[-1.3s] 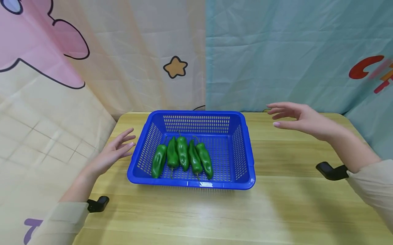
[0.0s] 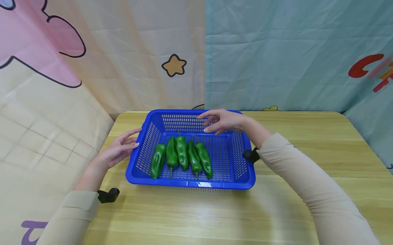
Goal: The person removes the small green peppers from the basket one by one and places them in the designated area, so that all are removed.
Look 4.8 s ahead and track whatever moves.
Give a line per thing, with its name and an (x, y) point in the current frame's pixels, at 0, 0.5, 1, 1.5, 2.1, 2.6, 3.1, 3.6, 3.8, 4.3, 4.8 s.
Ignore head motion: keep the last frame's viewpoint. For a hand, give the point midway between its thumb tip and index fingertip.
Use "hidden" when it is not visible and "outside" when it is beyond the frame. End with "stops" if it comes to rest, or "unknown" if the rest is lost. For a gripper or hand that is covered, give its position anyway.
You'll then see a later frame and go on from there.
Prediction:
green pepper: (204, 159) (204, 159) (204, 159) (205, 160) (205, 161) (205, 161) (204, 161) (203, 160) (202, 159) (201, 152) (205, 142)
right hand: (200, 124) (195, 130) (197, 141) (196, 149) (196, 151) (195, 152) (195, 151) (195, 148) (195, 146) (195, 137) (200, 127)

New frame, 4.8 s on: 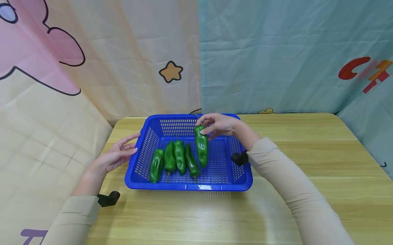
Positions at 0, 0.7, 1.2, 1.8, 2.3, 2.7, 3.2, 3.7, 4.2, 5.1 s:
green pepper: (202, 145) (216, 135) (226, 131) (239, 128) (252, 128) (260, 131) (262, 137) (260, 142) (260, 145) (256, 146)
right hand: (197, 131) (213, 120) (224, 115) (239, 111) (252, 112) (260, 115) (262, 123) (260, 129) (260, 132) (254, 134)

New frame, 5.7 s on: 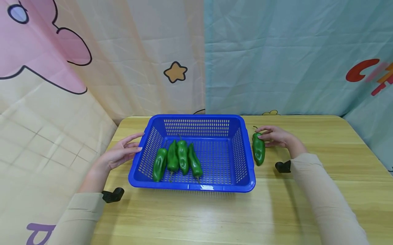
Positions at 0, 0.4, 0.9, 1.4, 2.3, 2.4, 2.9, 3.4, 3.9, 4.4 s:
right hand: (257, 135) (260, 132) (266, 130) (262, 130) (235, 128) (232, 128) (212, 131) (199, 138) (190, 148) (188, 156)

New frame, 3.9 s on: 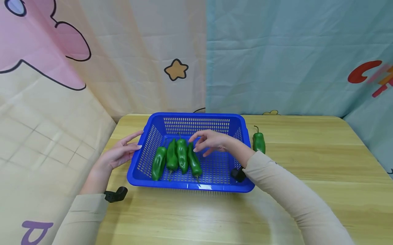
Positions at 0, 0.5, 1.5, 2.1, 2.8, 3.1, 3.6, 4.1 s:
green pepper: (194, 161) (195, 162) (196, 161) (196, 158) (196, 153) (197, 151) (198, 146) (202, 141)
right hand: (190, 147) (188, 155) (189, 157) (189, 153) (190, 147) (191, 145) (193, 139) (198, 134)

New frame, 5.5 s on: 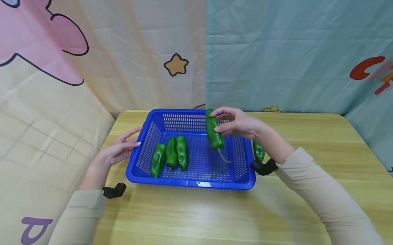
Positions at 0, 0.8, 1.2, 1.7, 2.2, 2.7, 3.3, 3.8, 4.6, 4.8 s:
green pepper: (213, 131) (223, 129) (230, 129) (240, 131) (248, 132) (253, 132) (262, 131) (266, 137) (274, 142) (277, 144)
right hand: (212, 124) (223, 123) (230, 123) (240, 124) (250, 126) (254, 125) (264, 123) (268, 130) (277, 137) (279, 138)

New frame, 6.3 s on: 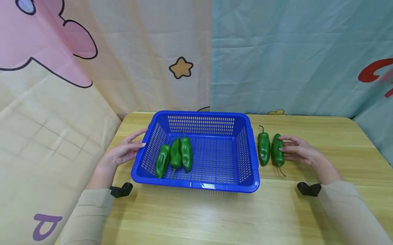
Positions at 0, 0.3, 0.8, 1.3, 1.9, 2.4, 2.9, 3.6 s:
right hand: (281, 144) (280, 143) (280, 141) (280, 140) (287, 138) (285, 133) (271, 130) (241, 125)

